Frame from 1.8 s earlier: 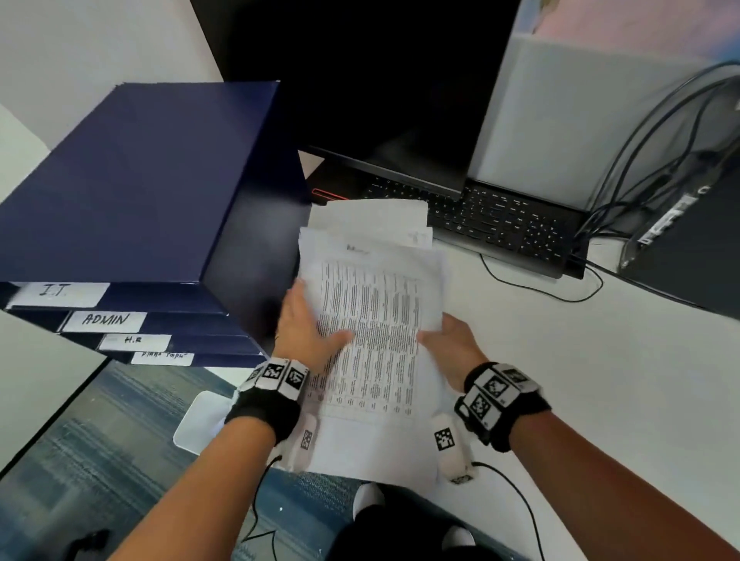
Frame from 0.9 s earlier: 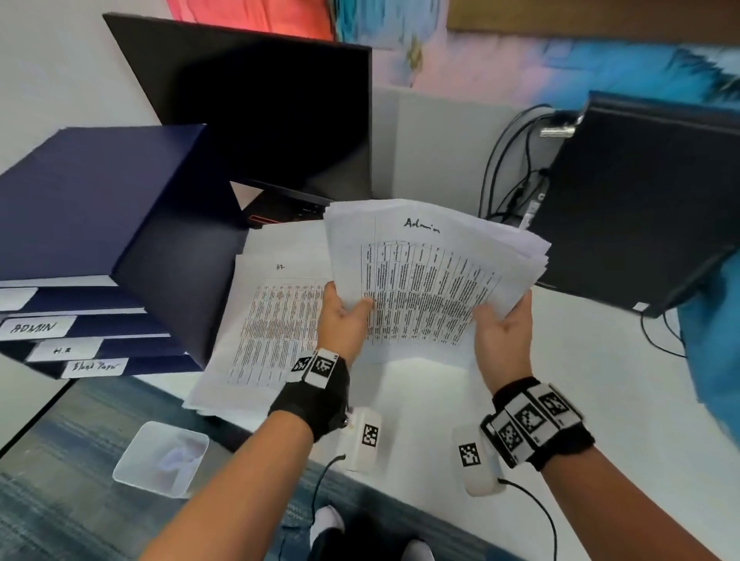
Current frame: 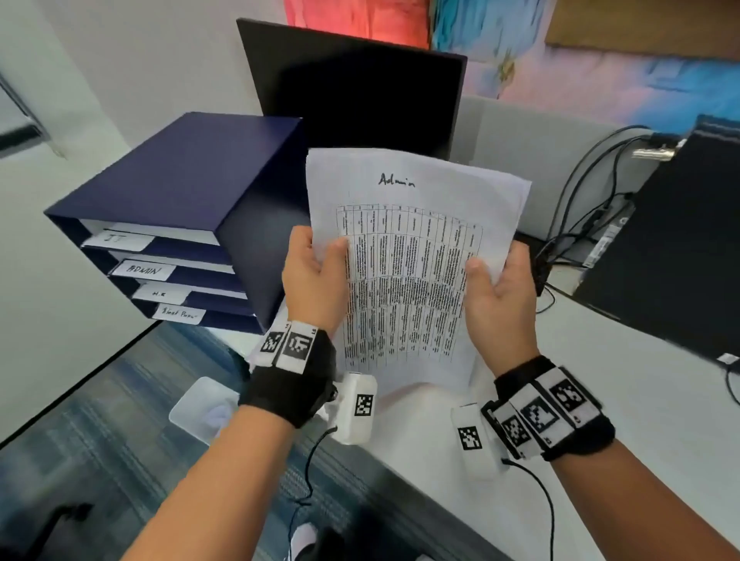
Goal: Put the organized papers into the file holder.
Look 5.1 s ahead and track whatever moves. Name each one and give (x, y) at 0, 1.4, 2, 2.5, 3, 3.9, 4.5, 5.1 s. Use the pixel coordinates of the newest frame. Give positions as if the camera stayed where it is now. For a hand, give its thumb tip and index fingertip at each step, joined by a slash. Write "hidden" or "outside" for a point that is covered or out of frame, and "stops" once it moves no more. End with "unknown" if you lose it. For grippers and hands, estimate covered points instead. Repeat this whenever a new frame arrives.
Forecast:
printed paper stack marked Admin: (407, 272) (168, 335) (163, 293) (164, 267) (172, 262) hidden hidden hidden
printed paper stack marked HR: (332, 304) (332, 304) (332, 304) (332, 304) (332, 304) (335, 316) (349, 313) (346, 313)
left hand: (340, 236)/(333, 238) (120, 346)/(125, 349) (120, 296)/(127, 295) (118, 268)/(121, 272) (129, 283)/(127, 289) (264, 355)/(274, 348) (290, 344)/(309, 329) (297, 342)/(296, 322)
right hand: (475, 257)/(479, 242) (224, 314)/(244, 305) (195, 320)/(197, 315) (203, 281)/(220, 275) (206, 281)/(211, 272) (362, 369)/(368, 356) (370, 377)/(369, 349) (371, 378)/(366, 349)

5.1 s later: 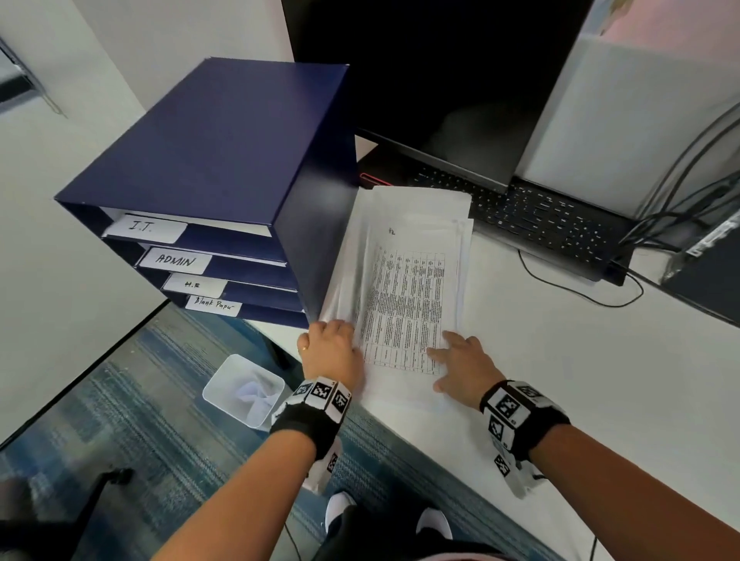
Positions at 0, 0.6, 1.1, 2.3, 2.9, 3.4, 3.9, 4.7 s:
printed paper stack marked HR: (405, 307) (409, 302) (421, 297) (415, 332) (416, 359) (416, 366) (413, 373) (417, 365)
left hand: (354, 342)/(350, 318) (363, 346)/(354, 333) (366, 354)/(383, 338) (353, 298)/(346, 278) (374, 299)/(360, 273) (380, 324)/(359, 279) (376, 320)/(380, 301) (371, 300)/(362, 277)
right hand: (438, 383)/(427, 347) (436, 384)/(427, 349) (436, 385)/(427, 350) (460, 333)/(457, 316) (457, 358)/(457, 339) (458, 352)/(457, 337) (465, 334)/(479, 316) (464, 353)/(459, 333)

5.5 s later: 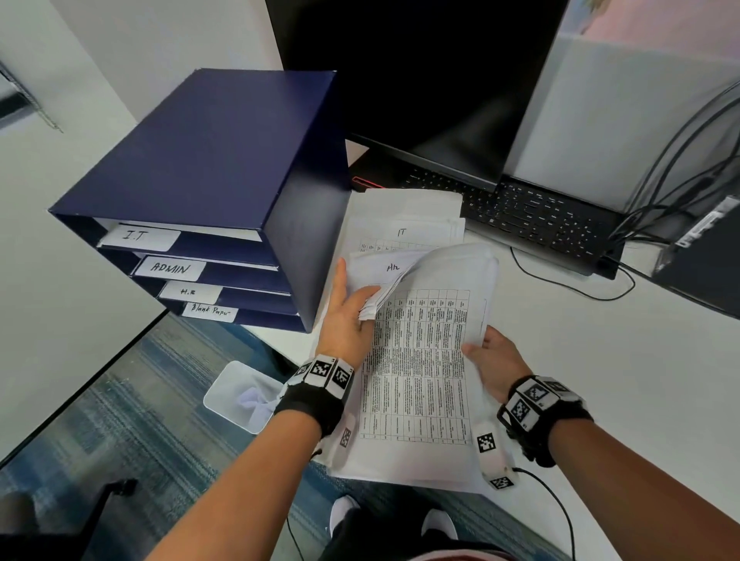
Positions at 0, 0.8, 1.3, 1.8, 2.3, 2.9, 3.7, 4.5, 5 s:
printed paper stack marked HR: (416, 364) (417, 363) (425, 266) (426, 272) (300, 333) (239, 428) (224, 342) (249, 289) (252, 289)
left hand: (370, 310)/(380, 290) (378, 310)/(361, 272) (350, 250)/(349, 246) (361, 263)/(352, 242) (222, 333)/(220, 314) (154, 420)/(156, 413) (143, 388)/(152, 386) (185, 285)/(191, 280) (209, 313)/(209, 311)
right hand: (466, 348)/(462, 332) (464, 349)/(459, 330) (488, 258)/(489, 235) (479, 284)/(486, 253) (372, 315)/(365, 311) (293, 399)/(279, 392) (279, 319)/(275, 317) unknown

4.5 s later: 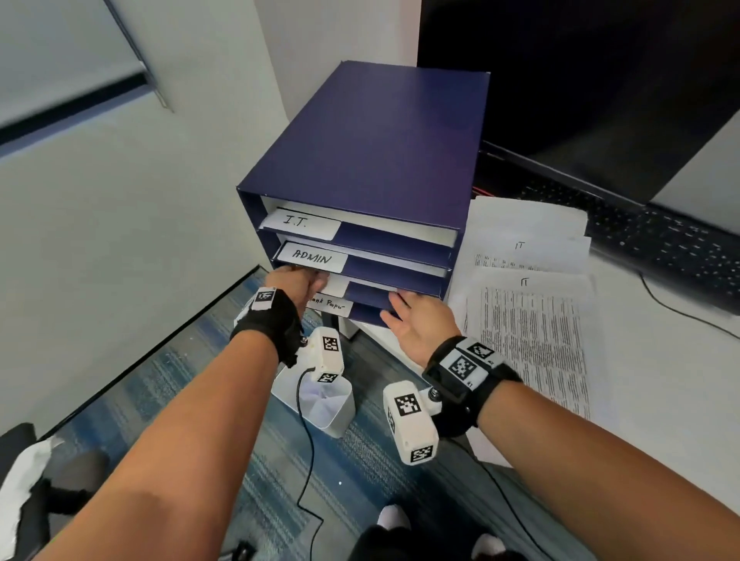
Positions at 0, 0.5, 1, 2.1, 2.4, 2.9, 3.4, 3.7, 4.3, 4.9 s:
printed paper stack marked IT: (532, 341) (532, 341) (521, 354) (522, 345) (525, 345) (536, 348) (533, 350) (542, 342) (532, 349) (542, 343)
left hand: (313, 274)/(313, 270) (335, 306)/(339, 305) (494, 399)/(468, 410) (496, 358)/(504, 335) (493, 349)/(507, 343) (478, 336)/(460, 332) (482, 339)/(483, 336) (519, 356)/(534, 331) (478, 336)/(477, 314) (491, 334)/(486, 311)

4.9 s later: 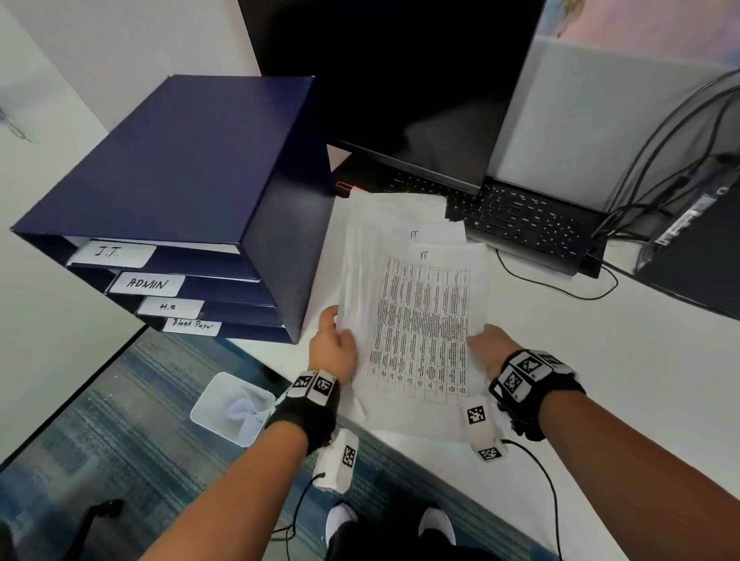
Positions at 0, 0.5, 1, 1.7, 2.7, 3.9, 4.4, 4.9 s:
printed paper stack marked IT: (419, 327) (403, 330) (399, 325) (414, 242) (413, 274) (219, 398) (173, 352) (155, 304)
left hand: (342, 331)/(340, 309) (354, 324)/(335, 324) (348, 336)/(348, 324) (351, 282)/(339, 264) (346, 270)/(340, 249) (138, 399)/(133, 388) (78, 410)/(56, 377) (67, 350)/(61, 341)
right hand: (473, 342)/(482, 337) (461, 331)/(471, 319) (461, 310)/(478, 297) (477, 277)/(491, 250) (490, 291)/(492, 271) (273, 356)/(260, 349) (238, 320)/(227, 317) (212, 283)/(214, 288)

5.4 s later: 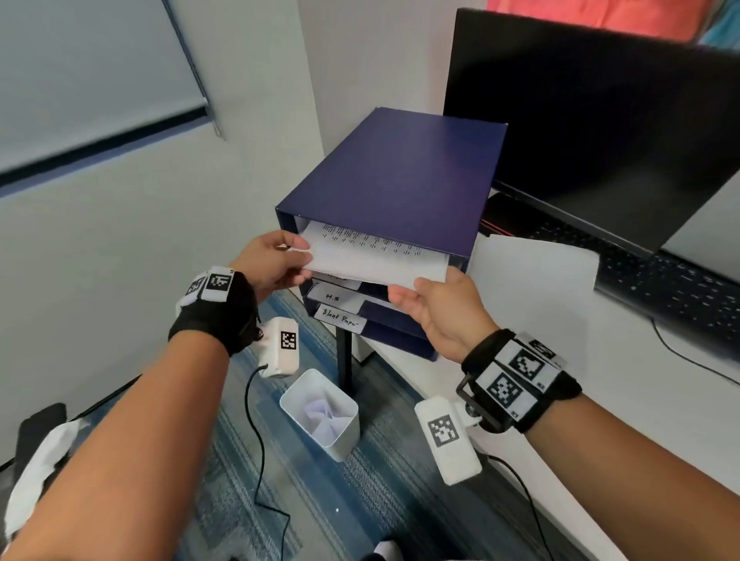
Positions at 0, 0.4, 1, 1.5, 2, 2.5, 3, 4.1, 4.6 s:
printed paper stack marked IT: (372, 254) (369, 240) (390, 250) (390, 250) (390, 250) hidden hidden hidden hidden
blank white paper stack: (534, 295) (534, 295) (534, 295) (534, 295) (542, 307) (573, 318) (558, 337) (551, 340) (595, 286)
left hand: (309, 257)/(306, 250) (312, 235)/(314, 228) (387, 336)/(394, 343) (480, 370)/(462, 367) (479, 342)/(467, 323) (489, 362)/(510, 321) (501, 352)/(475, 335) (494, 352)/(499, 337) (532, 289)/(531, 282)
right hand: (416, 283)/(413, 264) (410, 260)/(395, 248) (451, 321)/(446, 323) (565, 383)/(558, 389) (588, 400)/(583, 413) (591, 398)/(587, 380) (596, 417)/(617, 421) (614, 397)/(626, 377) (646, 323)/(650, 302)

